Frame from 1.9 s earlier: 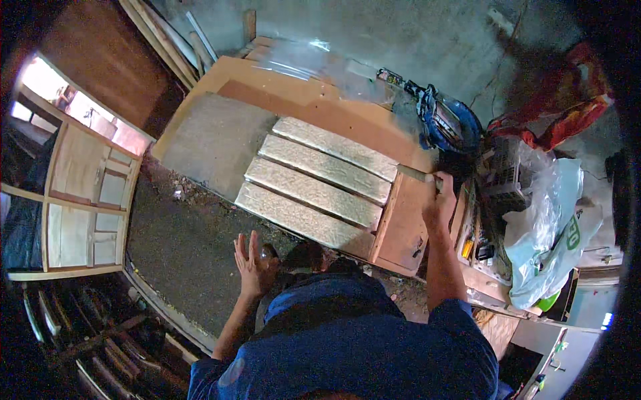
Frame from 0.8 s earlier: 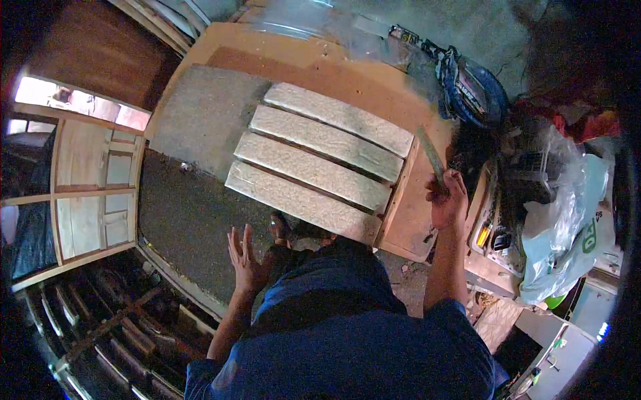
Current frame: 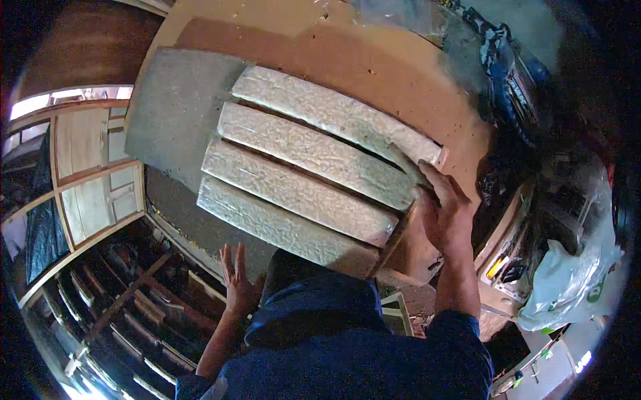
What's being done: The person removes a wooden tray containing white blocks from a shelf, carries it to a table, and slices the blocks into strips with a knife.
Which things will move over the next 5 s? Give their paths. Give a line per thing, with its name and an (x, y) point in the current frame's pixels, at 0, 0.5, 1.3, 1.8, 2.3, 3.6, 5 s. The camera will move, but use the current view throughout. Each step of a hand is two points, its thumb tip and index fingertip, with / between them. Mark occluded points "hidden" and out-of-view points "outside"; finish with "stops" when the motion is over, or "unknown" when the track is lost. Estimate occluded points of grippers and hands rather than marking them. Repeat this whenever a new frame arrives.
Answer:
small wooden-handled knife: (407, 163) (381, 154) (384, 189) (382, 194) (399, 167) (411, 205) (432, 221)
left hand: (260, 275)/(240, 244) (257, 264)/(236, 234) (258, 266)/(235, 237) (252, 269)/(229, 242) (248, 271)/(226, 244) (255, 266)/(236, 241) (246, 275)/(240, 262)
right hand: (420, 191)/(424, 166) (409, 179)/(405, 154) (411, 214)/(411, 191) (409, 217)/(411, 194) (416, 194)/(422, 175) (420, 228)/(427, 215) (420, 235)/(428, 223)

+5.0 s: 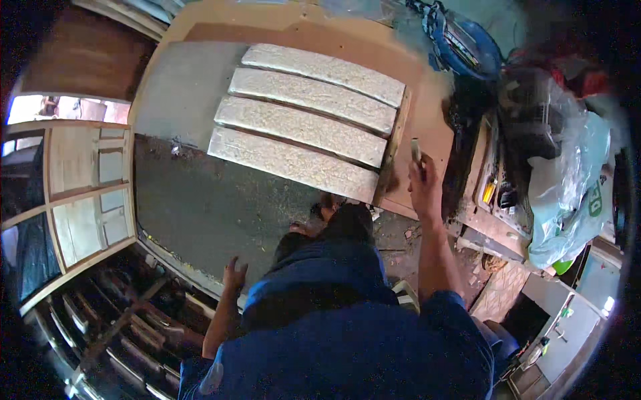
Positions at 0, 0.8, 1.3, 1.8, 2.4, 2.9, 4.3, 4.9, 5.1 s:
small wooden-handled knife: (417, 153) (394, 176) (396, 175) (392, 188) (389, 189) (388, 191) (382, 183) stops
left hand: (247, 272)/(238, 260) (254, 253)/(241, 229) (322, 205)/(321, 167) (343, 196)/(347, 159) stops
right hand: (409, 166)/(414, 158) (405, 190)/(405, 171) (408, 189)/(408, 170) (403, 204)/(404, 187) (400, 204)/(401, 187) (396, 205)/(397, 189) (389, 200)/(393, 179) (395, 201)/(399, 181) (394, 199)/(398, 180)

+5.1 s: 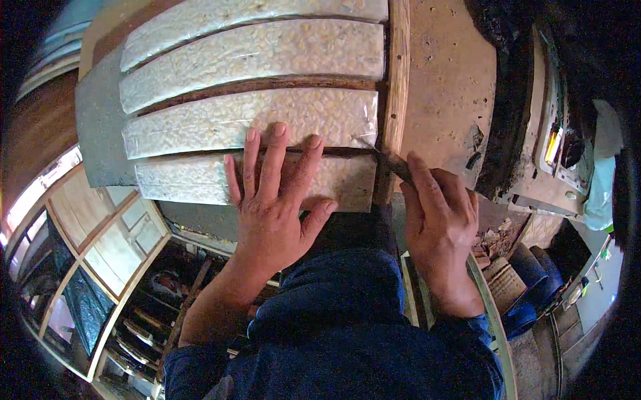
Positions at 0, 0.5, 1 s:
small wooden-handled knife: (395, 164) (426, 179) (370, 132)
left hand: (330, 202)/(315, 141) (351, 201)/(358, 145) (256, 224)/(219, 186)
right hand: (411, 188)/(414, 157) (437, 203)/(445, 174) (373, 150)/(389, 95)

